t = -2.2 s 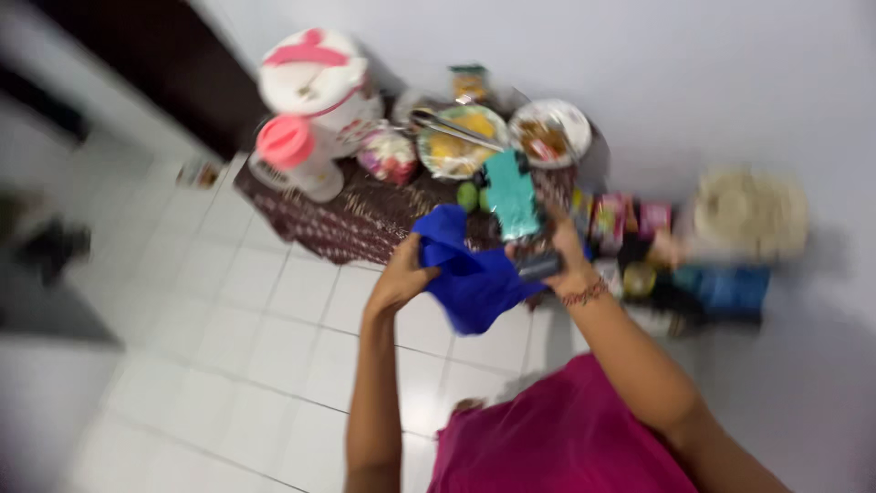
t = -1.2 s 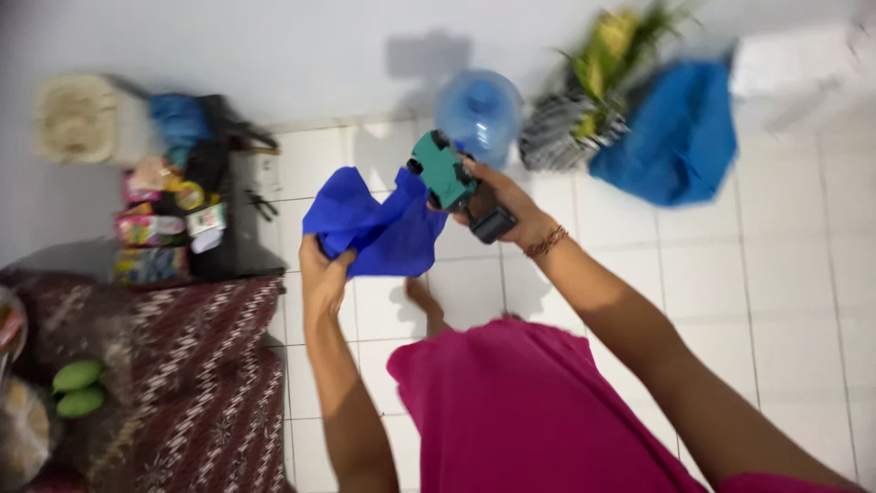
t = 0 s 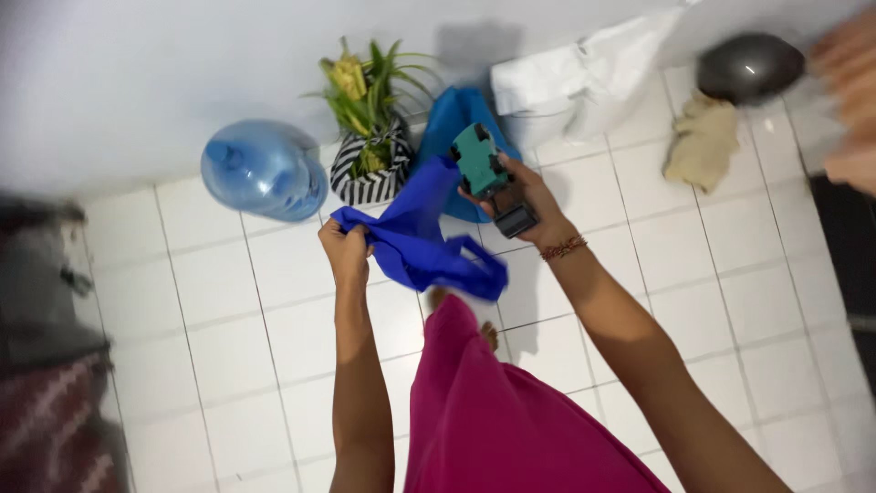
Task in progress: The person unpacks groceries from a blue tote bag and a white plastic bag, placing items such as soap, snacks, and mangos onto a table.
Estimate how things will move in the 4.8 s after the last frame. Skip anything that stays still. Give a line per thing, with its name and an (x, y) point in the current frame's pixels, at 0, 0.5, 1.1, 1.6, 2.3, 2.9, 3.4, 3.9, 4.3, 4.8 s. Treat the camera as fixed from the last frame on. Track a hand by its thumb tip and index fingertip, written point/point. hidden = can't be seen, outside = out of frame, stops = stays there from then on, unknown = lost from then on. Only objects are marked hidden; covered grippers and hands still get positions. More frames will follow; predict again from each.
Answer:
dark blue tote bag: (422, 244) (436, 238) (462, 177) (447, 188) (437, 195) (428, 202) (431, 201) (432, 212) stops
teal toy car with black remote: (487, 171) (514, 78) (471, 111) (469, 147) (457, 154) (460, 190) (489, 147) (491, 135) (455, 149) hidden
left hand: (363, 228)/(365, 224) (404, 201)/(409, 200) (444, 172)/(441, 184) (436, 189)/(431, 199) (448, 197)/(439, 205) (452, 211)/(440, 213) (467, 160)/(448, 183) (460, 187)/(459, 191) (446, 207)/(453, 214) (452, 204)/(451, 216)
right hand: (503, 156)/(474, 157) (524, 56)/(499, 76) (472, 96)/(462, 106) (465, 136)/(462, 148) (455, 146)/(455, 152) (453, 187)/(458, 192) (487, 145)/(464, 157) (488, 134)/(476, 145) (445, 148)/(443, 142) (453, 145)/(452, 144)

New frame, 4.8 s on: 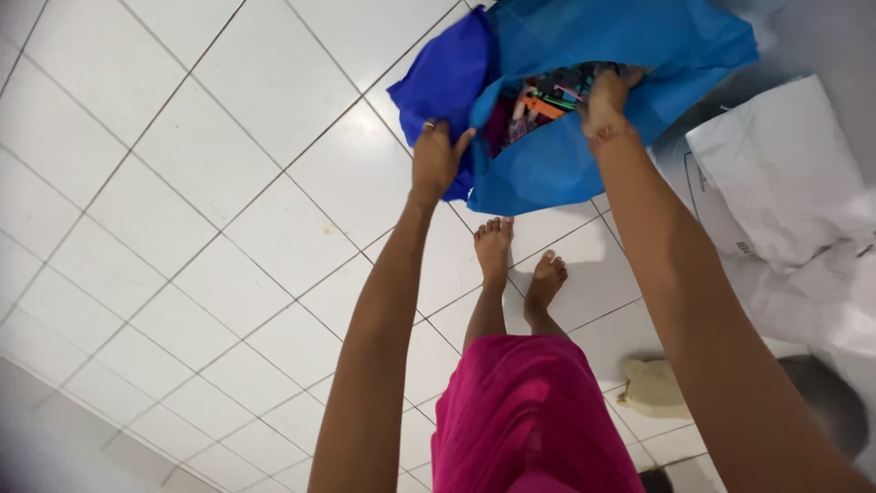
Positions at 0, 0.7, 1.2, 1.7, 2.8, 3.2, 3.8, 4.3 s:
dark blue tote bag: (441, 85) (383, 246) (443, 253) (466, 253) (403, 183) (423, 156) (422, 99) (422, 99)
large light blue bag: (589, 99) (583, 148) (583, 148) (583, 148) (583, 148) (583, 148) (592, 106) (620, 77)
translucent mesh zipper pouch: hidden hidden hidden hidden (607, 152) (697, 150) (710, 94) (573, 114)
left hand: (468, 129)/(447, 135) (332, 310)/(292, 305) (399, 445)/(354, 372) (431, 422)/(388, 356) (397, 237)/(371, 200) (417, 188)/(393, 167) (548, 149)/(546, 115) (501, 143)/(499, 102)
right hand: (601, 66)/(602, 63) (419, 263)/(428, 255) (447, 302)/(443, 294) (426, 240)/(424, 226) (688, 253)/(660, 212) (793, 234)/(773, 191) (723, 152)/(748, 115) (586, 124)/(585, 116)

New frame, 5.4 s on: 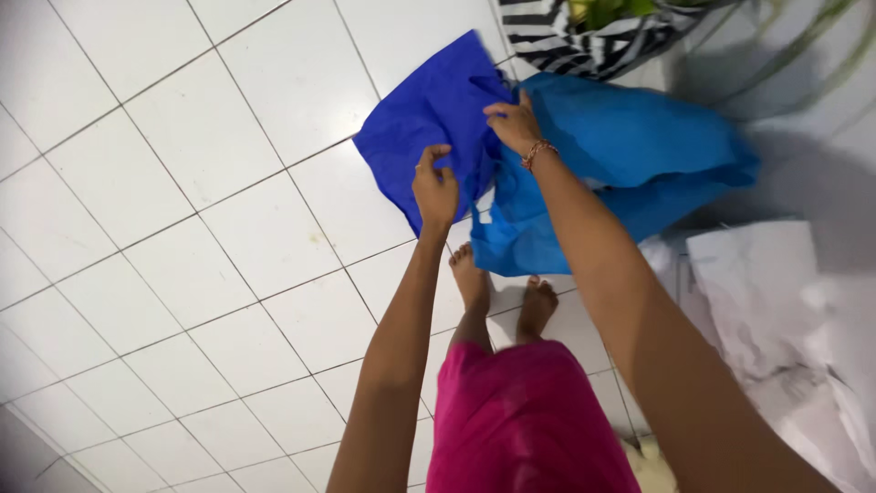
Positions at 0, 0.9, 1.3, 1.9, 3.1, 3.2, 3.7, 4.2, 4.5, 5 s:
dark blue tote bag: (427, 126) (388, 175) (424, 266) (437, 269) (462, 187) (465, 179) (477, 153) (463, 125) stops
large light blue bag: (602, 171) (602, 171) (602, 171) (602, 171) (602, 171) (602, 171) (602, 171) (602, 171) (602, 171) (630, 178)
orange toy dinosaur: hidden hidden (371, 373) (401, 314) (665, 297) (674, 288) (748, 290) (773, 219) (799, 185) (641, 223)
left hand: (443, 171)/(445, 150) (327, 201)/(341, 191) (254, 353)/(347, 320) outside/(296, 426) (472, 296)/(474, 293) (483, 289)/(480, 280) (592, 278)/(561, 242) (713, 254)/(703, 226) (696, 201)/(694, 200) (578, 168)/(573, 139)
right hand: (494, 124)/(491, 114) (465, 423)/(429, 418) (457, 423)/(416, 411) (351, 278)/(355, 270) (633, 305)/(616, 303) (739, 304)/(675, 291) outside/(810, 286) outside outside/(856, 186) (660, 224)/(649, 225)

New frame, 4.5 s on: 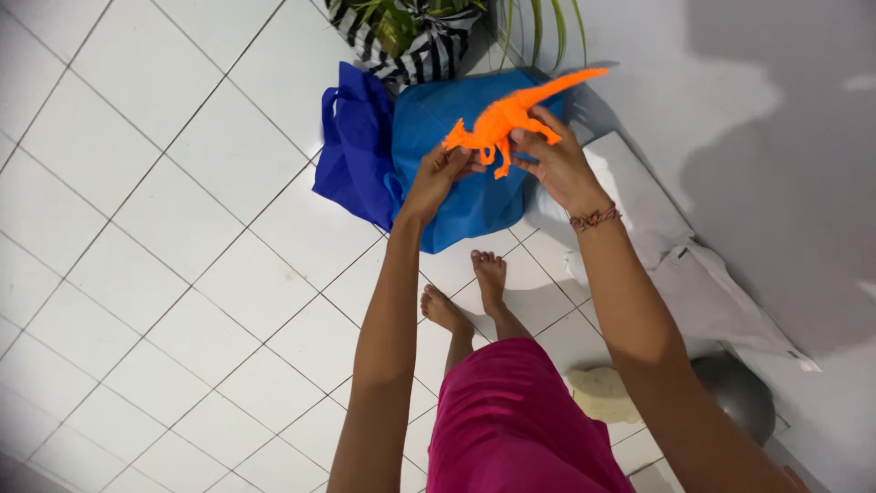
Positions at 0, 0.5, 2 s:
large light blue bag: (465, 153) (469, 149) (415, 140)
orange toy dinosaur: (502, 120) (492, 178) hidden
left hand: (465, 152)/(476, 151) (430, 153)/(418, 133) (284, 178)/(294, 176)
right hand: (517, 132)/(513, 112) (500, 175)/(503, 177) (344, 113)/(349, 87)

